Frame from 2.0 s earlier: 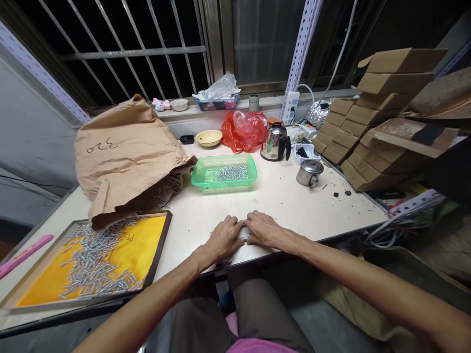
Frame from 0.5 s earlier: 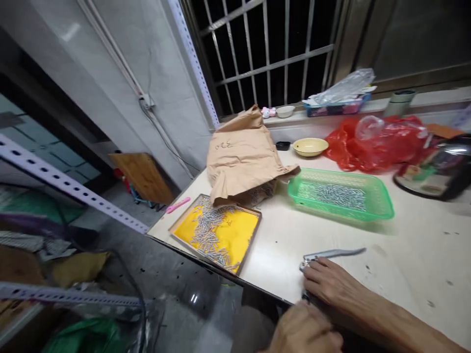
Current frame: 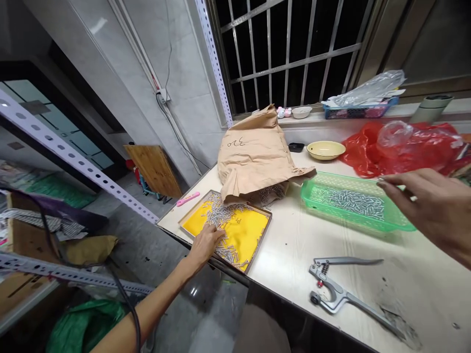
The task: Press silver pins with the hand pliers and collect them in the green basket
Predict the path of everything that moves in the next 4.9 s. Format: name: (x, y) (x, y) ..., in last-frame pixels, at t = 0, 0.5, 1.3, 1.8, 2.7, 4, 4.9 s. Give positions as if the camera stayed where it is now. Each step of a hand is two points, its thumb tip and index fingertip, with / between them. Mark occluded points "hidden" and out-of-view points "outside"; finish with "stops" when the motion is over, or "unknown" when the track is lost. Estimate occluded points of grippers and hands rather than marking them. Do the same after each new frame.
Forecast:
silver hand pliers: (339, 286) (339, 286) (337, 280) (340, 279) (338, 270) (335, 269) (363, 274)
small silver pin: hidden hidden hidden (281, 248) (330, 281) (329, 283) hidden
left hand: (224, 237)/(226, 238) (227, 236)/(227, 239) (230, 234)/(232, 238) (280, 251)/(277, 250) (342, 284)/(324, 285) (344, 289)/(321, 286) (367, 288)/(373, 268)

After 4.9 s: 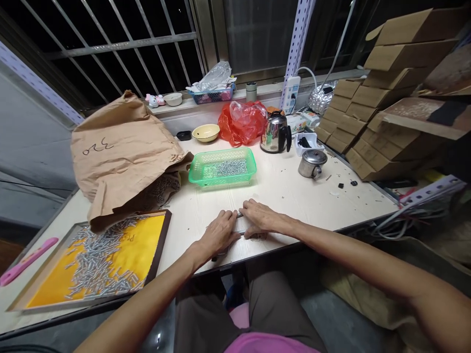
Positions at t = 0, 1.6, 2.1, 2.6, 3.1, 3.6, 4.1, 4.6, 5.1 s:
silver hand pliers: (239, 225) (225, 238) (219, 241) (219, 248) (221, 239) (225, 236) stops
left hand: (239, 233)/(240, 217) (249, 251)/(250, 241) (234, 258)/(237, 246) (106, 288)/(110, 293) (118, 267)/(119, 270) (214, 244)/(210, 255) (221, 247)/(212, 259) (222, 247)/(214, 257) (214, 244)/(211, 250)
right hand: (246, 238)/(243, 219) (209, 256)/(214, 258) (194, 201)/(198, 196) (230, 199)/(228, 191) (235, 245)/(234, 244) (242, 237)/(244, 240) (244, 235)/(244, 240) (240, 243)/(230, 208) (239, 239)/(237, 224)

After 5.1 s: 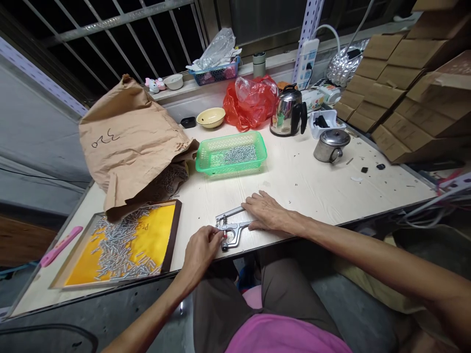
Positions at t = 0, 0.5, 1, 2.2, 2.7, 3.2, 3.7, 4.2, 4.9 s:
silver hand pliers: (235, 225) (248, 217) (246, 216) (223, 232) (209, 250) (224, 234) (232, 227) stops
left hand: (224, 232)/(221, 238) (244, 229)/(245, 206) (245, 222)/(244, 223) (260, 283)/(269, 273) (130, 269)/(140, 264) (148, 254)/(150, 253) (222, 239)/(216, 251) (228, 241)/(220, 251) (232, 242)/(220, 253)
right hand: (250, 227)/(247, 212) (259, 233)/(255, 209) (253, 221)/(255, 219) (223, 248)/(222, 251) (199, 234)/(189, 234) (230, 205)/(225, 204) (255, 226)/(254, 231) (258, 223)/(256, 230) (252, 227)/(252, 226)

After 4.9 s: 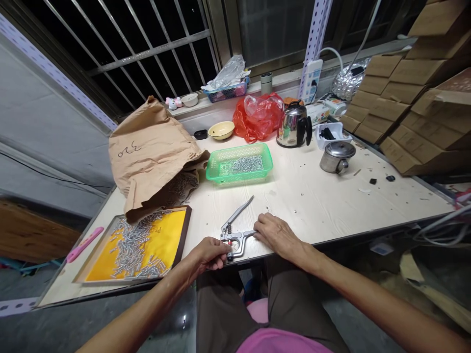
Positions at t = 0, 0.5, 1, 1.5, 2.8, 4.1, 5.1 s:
silver hand pliers: (239, 231) (239, 232) (240, 233) (248, 226) (239, 232) (237, 237) (234, 238)
left hand: (238, 247)/(227, 257) (238, 247)/(228, 258) (238, 247)/(229, 256) (248, 237)/(250, 220) (256, 247)/(259, 235) (264, 252)/(267, 246) (151, 271)/(157, 277)
right hand: (259, 234)/(259, 233) (253, 240)/(243, 207) (254, 238)/(252, 218) (252, 236)/(252, 221) (255, 230)/(254, 224) (210, 215)/(212, 217) (255, 264)/(248, 252)

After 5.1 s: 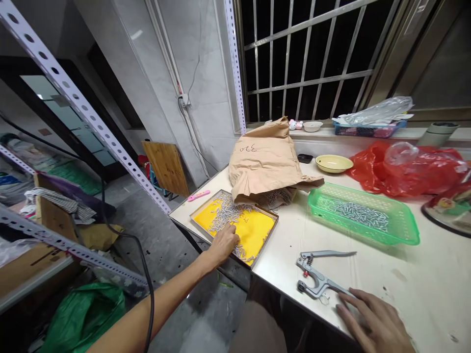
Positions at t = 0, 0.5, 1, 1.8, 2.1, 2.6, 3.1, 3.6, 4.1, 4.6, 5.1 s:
silver hand pliers: (322, 275) (318, 275) (322, 272) (327, 266) (325, 271) (327, 266) (329, 269) (330, 270) (327, 271) (328, 271) (348, 275)
small silver pin: hidden hidden hidden (311, 270) (307, 273) (310, 270) (311, 275) (315, 279) (311, 280) (312, 281) hidden
left hand: (238, 240)/(238, 248) (253, 243)/(256, 244) (265, 247)/(264, 249) (318, 269)/(306, 275) (313, 270)/(305, 275) (314, 270)/(307, 274) (315, 276)/(308, 279) (321, 283)/(310, 283) (319, 283)/(306, 284) (321, 281)/(305, 285) (344, 284)/(354, 267)
right hand: (346, 327)/(337, 304) (344, 316)/(342, 293) unknown

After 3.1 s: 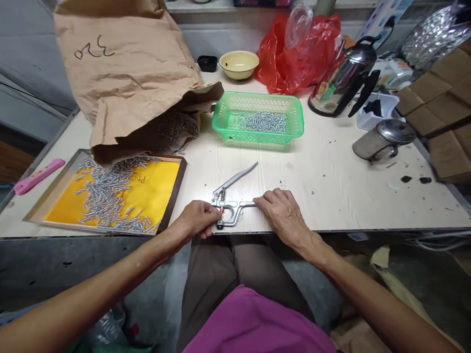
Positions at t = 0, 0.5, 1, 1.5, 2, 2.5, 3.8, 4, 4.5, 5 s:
silver hand pliers: (235, 200) (236, 201) (233, 204) (233, 204) (249, 199) (248, 203) (228, 204) (227, 210) (233, 199) (243, 197)
small silver pin: hidden hidden hidden hidden hidden hidden hidden hidden (173, 201) (226, 208)
left hand: (224, 215)/(218, 221) (229, 218)/(218, 226) (227, 220)/(217, 227) (228, 218)/(216, 229) (248, 207)/(254, 188) (251, 205)/(248, 205) (132, 220)/(139, 215) (126, 219)/(131, 222) (171, 204)/(173, 207) (232, 205)/(222, 213)
right hand: (266, 206)/(257, 204) (266, 207)/(259, 207) (251, 212)/(240, 174) (251, 209)/(252, 191) (253, 211)/(252, 191) (256, 204)/(259, 204) (210, 207)/(211, 211) (227, 145)/(223, 145) (244, 211)/(244, 210) (263, 205)/(256, 209)

